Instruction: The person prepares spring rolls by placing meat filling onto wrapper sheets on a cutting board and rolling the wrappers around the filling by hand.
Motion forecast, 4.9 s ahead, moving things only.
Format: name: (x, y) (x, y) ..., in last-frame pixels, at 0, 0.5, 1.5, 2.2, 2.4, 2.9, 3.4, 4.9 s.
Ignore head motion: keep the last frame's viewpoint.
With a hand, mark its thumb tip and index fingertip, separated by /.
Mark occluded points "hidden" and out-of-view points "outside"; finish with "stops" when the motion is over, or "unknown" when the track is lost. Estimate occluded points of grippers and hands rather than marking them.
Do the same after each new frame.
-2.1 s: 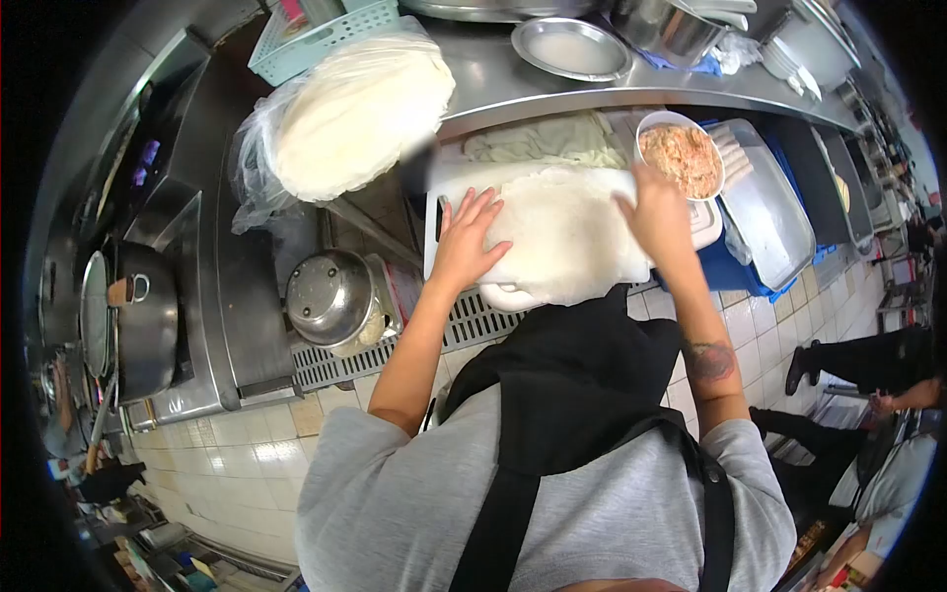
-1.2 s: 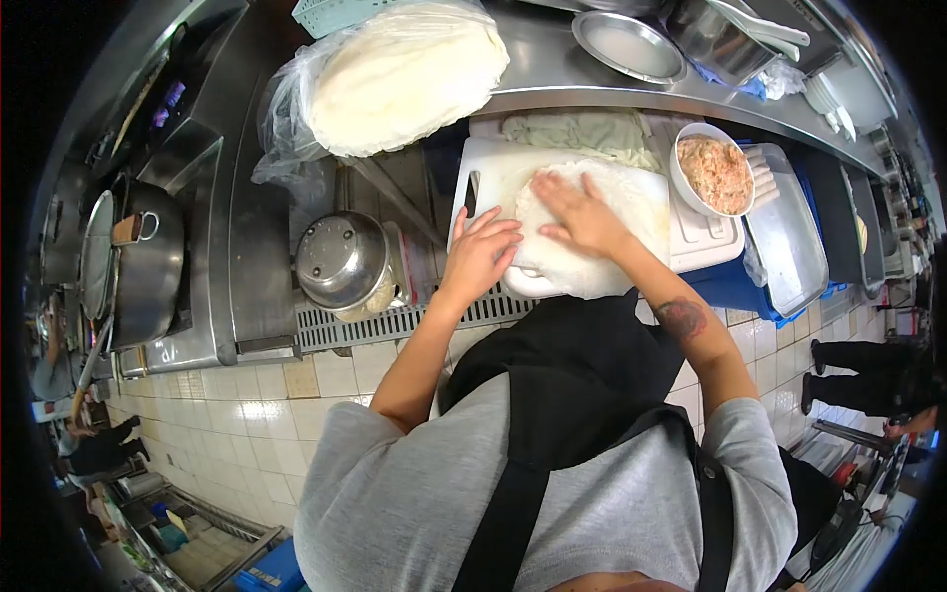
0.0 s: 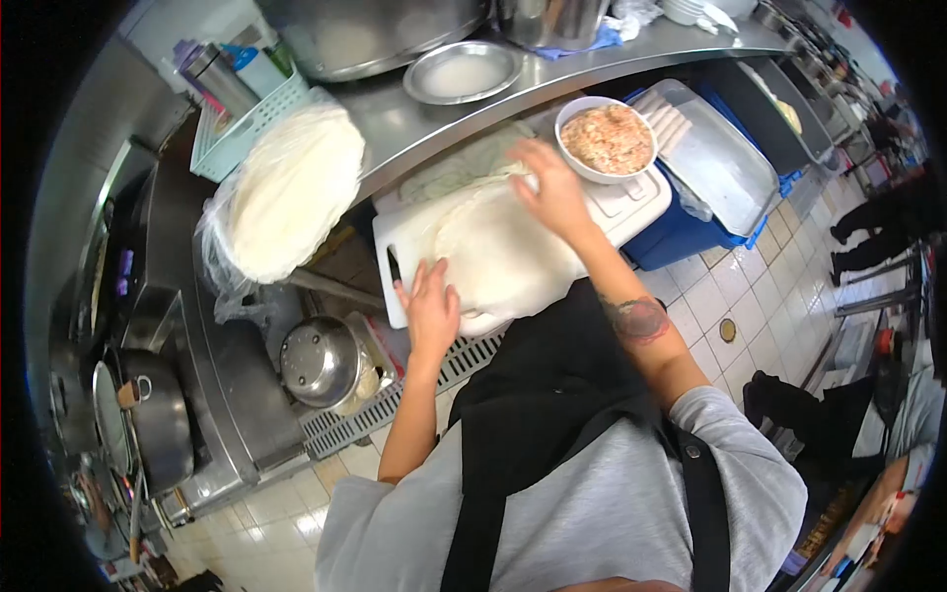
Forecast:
portion of pink meat filling: hidden hidden (617, 147) (508, 259) (512, 270) stops
left hand: (450, 290)/(441, 263) (447, 298)/(437, 275) (444, 309)/(437, 295) (502, 268)/(502, 253) (508, 277)/(508, 269) (502, 289)/(496, 248) (501, 286)/(494, 255) (485, 290)/(487, 267)
right hand: (515, 184)/(513, 153) (584, 167)/(586, 152) (611, 148)/(617, 130) (516, 268)/(506, 250) (517, 277)/(512, 266) (514, 278)/(507, 255) (521, 289)/(508, 260) (534, 281)/(523, 259)

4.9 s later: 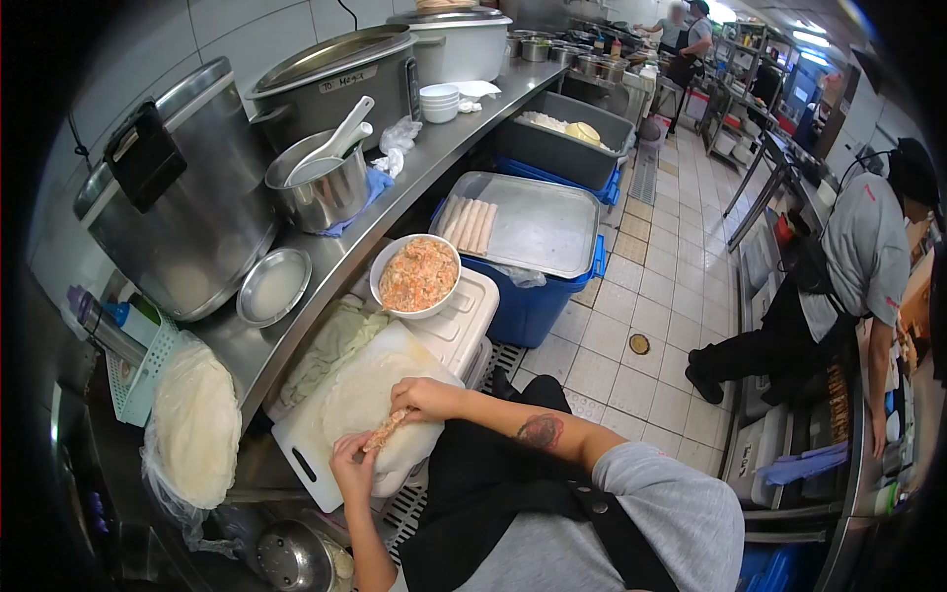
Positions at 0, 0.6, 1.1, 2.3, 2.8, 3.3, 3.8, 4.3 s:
left hand: (377, 453)/(368, 435) (384, 446)/(372, 432) (392, 446)/(374, 429) (393, 445)/(375, 429) (395, 446)/(377, 428) (395, 446)/(375, 428) (373, 446)/(342, 425) (365, 448)/(331, 431)
right hand: (409, 428)/(392, 415) (401, 423)/(397, 416) (783, 308)/(807, 293) (740, 277)/(751, 254) (745, 275)/(760, 260) (748, 269)/(770, 262) (750, 278)/(771, 270) (741, 278)/(771, 279)

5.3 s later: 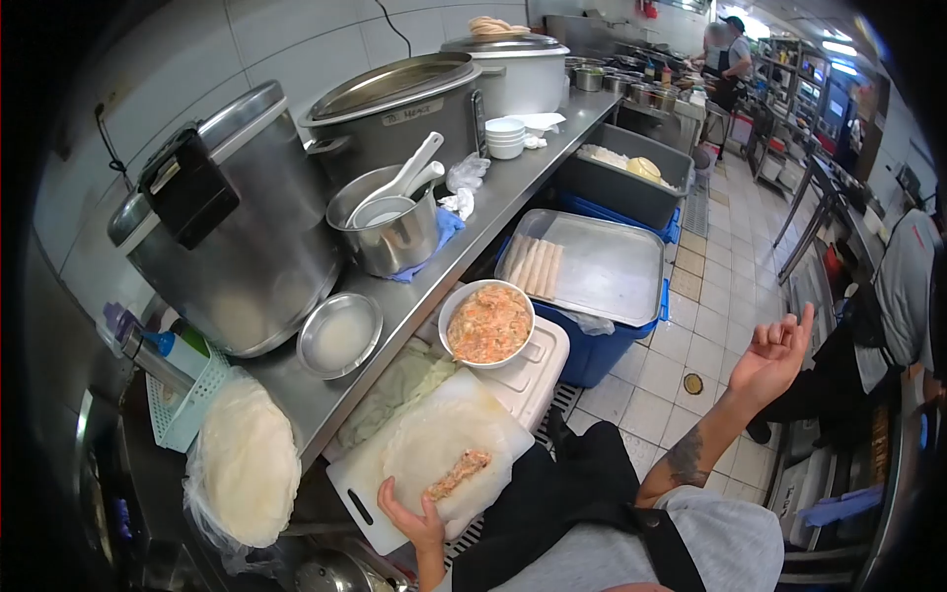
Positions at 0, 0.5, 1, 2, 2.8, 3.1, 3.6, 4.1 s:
left hand: (427, 496)/(391, 480) (416, 494)/(387, 480) (418, 474)/(405, 455) (792, 564)/(830, 532) (462, 491)/(449, 475) (460, 488)/(451, 474) (449, 498)/(442, 482) (463, 497)/(444, 478)
right hand: (798, 331)/(805, 302) (819, 348)/(822, 325) (843, 214)/(836, 208) (684, 376)/(689, 361) (475, 490)/(456, 469) (470, 480)/(459, 467) (480, 473)/(464, 461) (457, 475)/(456, 473)

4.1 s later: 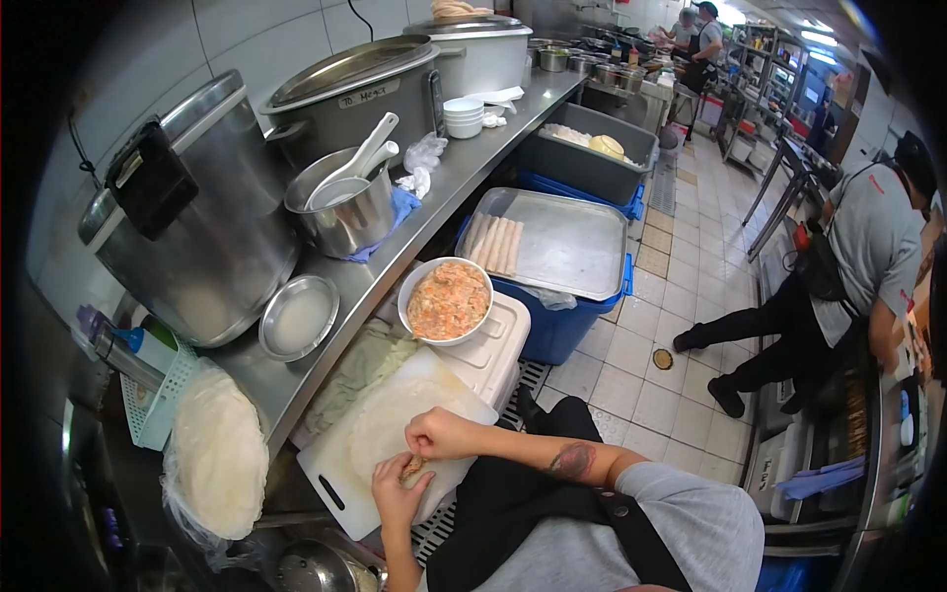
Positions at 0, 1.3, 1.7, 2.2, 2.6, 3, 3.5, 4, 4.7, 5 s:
portion of pink meat filling: (414, 465) (434, 442) (427, 451) (421, 456) (425, 450) (425, 447) (419, 455) (412, 461) (421, 453) (424, 449)
left hand: (429, 476)/(410, 458) (441, 452)/(429, 440) (420, 476)/(408, 460) (412, 479)/(397, 464) (429, 457)/(421, 449) (434, 463)/(416, 441) (379, 498)/(353, 480) (402, 492)/(382, 475) (425, 460)/(414, 451) (430, 457)/(418, 447)
right hand: (421, 453)/(421, 452) (450, 447)/(433, 435) (458, 444)/(438, 431) (451, 445)/(435, 430) (440, 450)/(427, 438) (443, 438)/(431, 421) (459, 341)/(458, 333) (423, 441)/(411, 434) (431, 453)/(419, 441) (433, 453)/(425, 445)

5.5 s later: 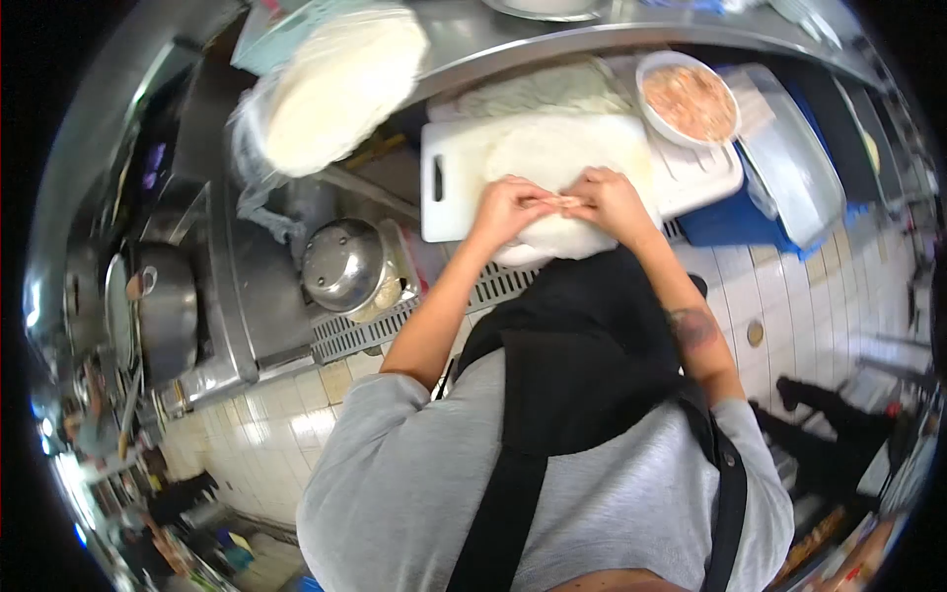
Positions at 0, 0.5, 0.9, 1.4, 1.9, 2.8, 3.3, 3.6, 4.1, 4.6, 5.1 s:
portion of pink meat filling: (564, 201) (542, 200) (561, 201) (561, 203) (558, 201) (571, 201) (555, 203) (567, 200) stops
left hand: (551, 212)/(550, 199) (534, 212)/(531, 204) (529, 217)/(528, 202) (515, 230)/(515, 195) (620, 219)/(620, 197) (541, 210)/(541, 194) (533, 205)/(535, 196) (514, 209)/(513, 199) (513, 213)/(506, 200) (505, 216)/(501, 207) (501, 231)/(497, 221)
right hand: (570, 213)/(569, 196) (536, 214)/(537, 197) (592, 204)/(587, 190) (614, 199)/(614, 192) (623, 204)/(624, 188) (612, 216)/(610, 191) (581, 213)/(584, 193) (521, 219)/(535, 204) (621, 214)/(619, 198) (623, 210)/(624, 195) (626, 218)/(630, 198)

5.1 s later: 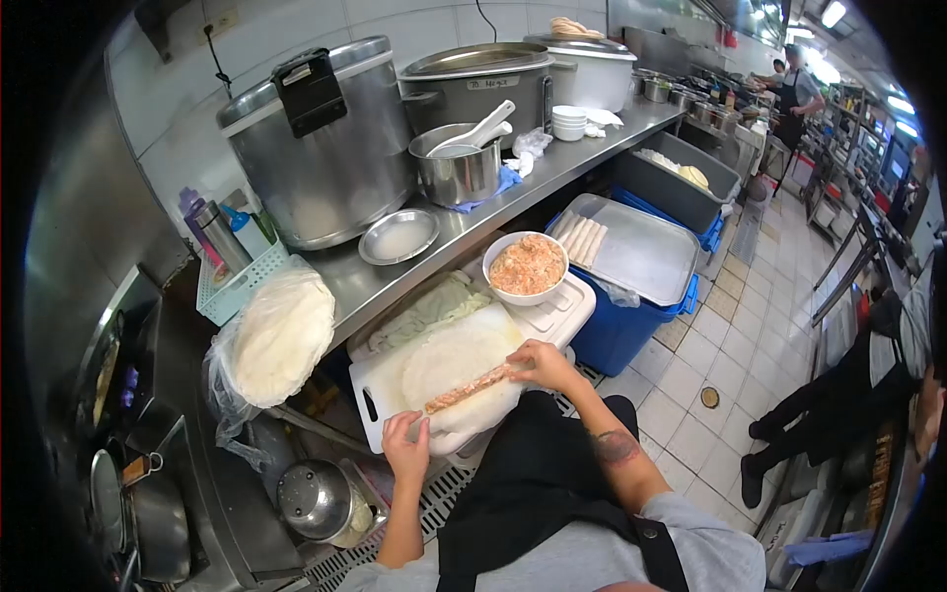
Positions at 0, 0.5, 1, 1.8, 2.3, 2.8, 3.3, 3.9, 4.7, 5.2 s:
round white spring roll wrapper: (462, 377) (462, 377) (462, 377) (462, 379) (454, 380) (446, 369) (443, 373) (444, 369) (452, 372) (456, 366)
portion of pink meat filling: (466, 389) (471, 387) (464, 385) (464, 385) (464, 385) (464, 385) (445, 388) (446, 388) (455, 386) (456, 387)
left hand: (425, 424)/(419, 417) (436, 428)/(428, 419) (477, 437)/(466, 414) (479, 422)/(481, 404) (462, 414)/(466, 406) (436, 352)/(444, 341) (442, 347)/(446, 338) (444, 347)/(447, 338) (471, 343)/(471, 333) (470, 338)/(473, 330)
right hand: (514, 378)/(510, 362) (511, 379)/(509, 364) (510, 421)/(494, 404) (504, 411)/(502, 404) (498, 394)/(495, 388) (456, 368)/(451, 366) (456, 394)/(450, 382) (445, 401)/(435, 386) (475, 390)/(471, 376) (448, 402)/(446, 388)

